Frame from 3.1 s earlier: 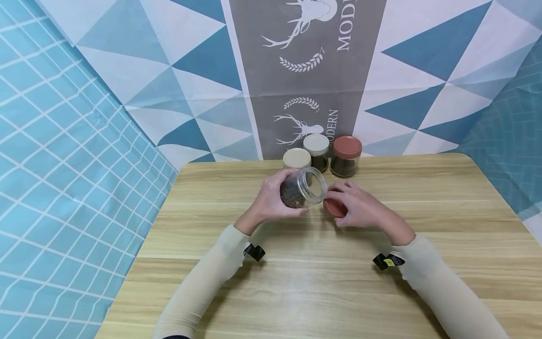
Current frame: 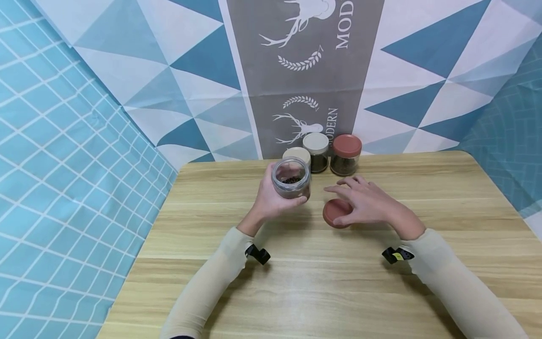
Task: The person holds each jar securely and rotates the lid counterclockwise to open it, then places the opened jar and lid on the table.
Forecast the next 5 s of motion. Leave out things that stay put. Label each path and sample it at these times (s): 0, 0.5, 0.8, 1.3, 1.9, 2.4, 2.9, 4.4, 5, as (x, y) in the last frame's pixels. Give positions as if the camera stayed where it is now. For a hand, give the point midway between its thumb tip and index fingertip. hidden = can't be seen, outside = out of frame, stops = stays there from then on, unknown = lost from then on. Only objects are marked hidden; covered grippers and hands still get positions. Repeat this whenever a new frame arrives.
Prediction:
clear jar with dark contents: (291, 180) (296, 180) (300, 182) (303, 191) (304, 200) stops
left hand: (293, 182) (297, 181) (301, 184) (304, 193) (305, 201) (304, 203) (303, 201) (289, 186) (276, 183)
right hand: (326, 207) (324, 203) (325, 202) (327, 202) (326, 202) (325, 203) (326, 203) (334, 187) (338, 180)

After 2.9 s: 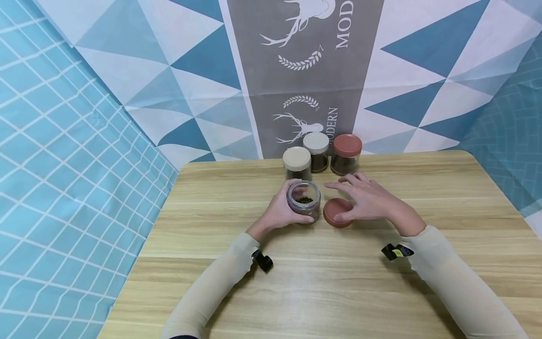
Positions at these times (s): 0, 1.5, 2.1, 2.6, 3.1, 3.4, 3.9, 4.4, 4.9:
left hand: (303, 200) (289, 185) (276, 182) (278, 188) stops
right hand: (326, 202) (334, 186) (338, 179) (336, 158) (333, 141) (332, 136) (330, 138) (329, 143) (328, 145)

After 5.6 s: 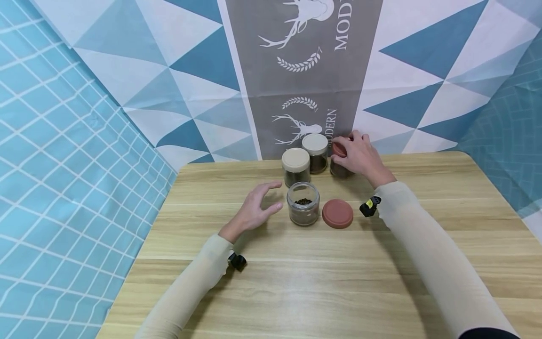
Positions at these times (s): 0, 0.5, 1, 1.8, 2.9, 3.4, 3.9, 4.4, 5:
clear jar with brown contents: (341, 166) (342, 166) (342, 162) (344, 150) (337, 143) (338, 146) (332, 153) (325, 164) (318, 179)
red screw lid: (340, 148) (341, 148) (341, 145) (346, 131) (355, 128) (356, 130) (353, 140) (348, 155) (344, 170)
right hand: (329, 148) (329, 148) (330, 145) (334, 130) (340, 122) (342, 125) (338, 134) (333, 149) (328, 165)

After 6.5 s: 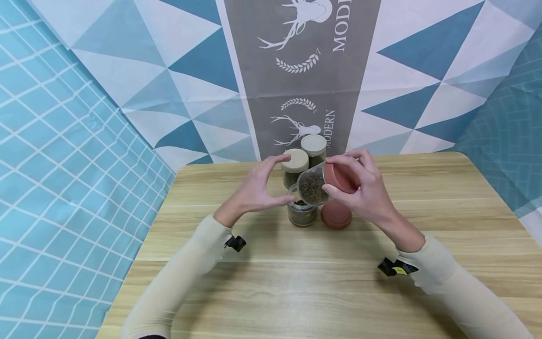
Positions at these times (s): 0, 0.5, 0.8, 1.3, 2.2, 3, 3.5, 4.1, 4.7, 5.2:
red screw lid: (339, 178) (336, 178) (335, 177) (334, 175) (334, 175) (334, 175) (332, 179) (331, 182) (327, 177) (330, 177)
left hand: (288, 176) (308, 181) (319, 184) (321, 181) (319, 183) stops
right hand: (324, 173) (321, 173) (321, 174) (319, 173) (320, 164) (319, 173) (316, 179) (319, 190) (323, 171) (315, 173)

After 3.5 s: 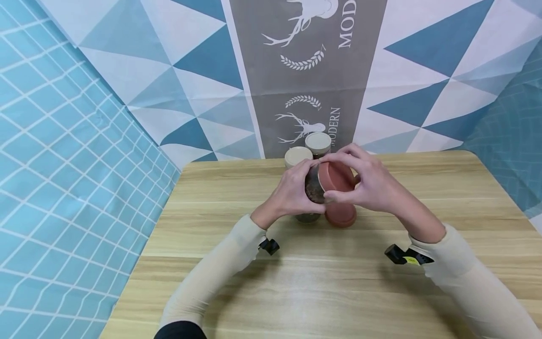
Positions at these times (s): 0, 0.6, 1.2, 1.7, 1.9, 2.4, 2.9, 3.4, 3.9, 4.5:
right hand: (320, 178) (323, 188) (327, 169) (319, 172) (319, 172) (317, 175) (322, 187) (322, 188) (326, 180) (319, 174)

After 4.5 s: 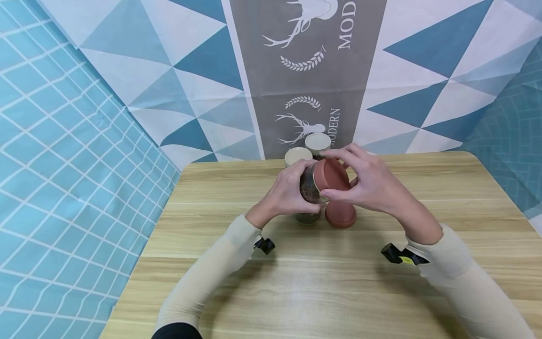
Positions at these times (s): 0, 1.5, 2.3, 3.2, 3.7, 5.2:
right hand: (318, 174) (322, 188) (325, 167) (323, 182) (325, 186) (319, 177)

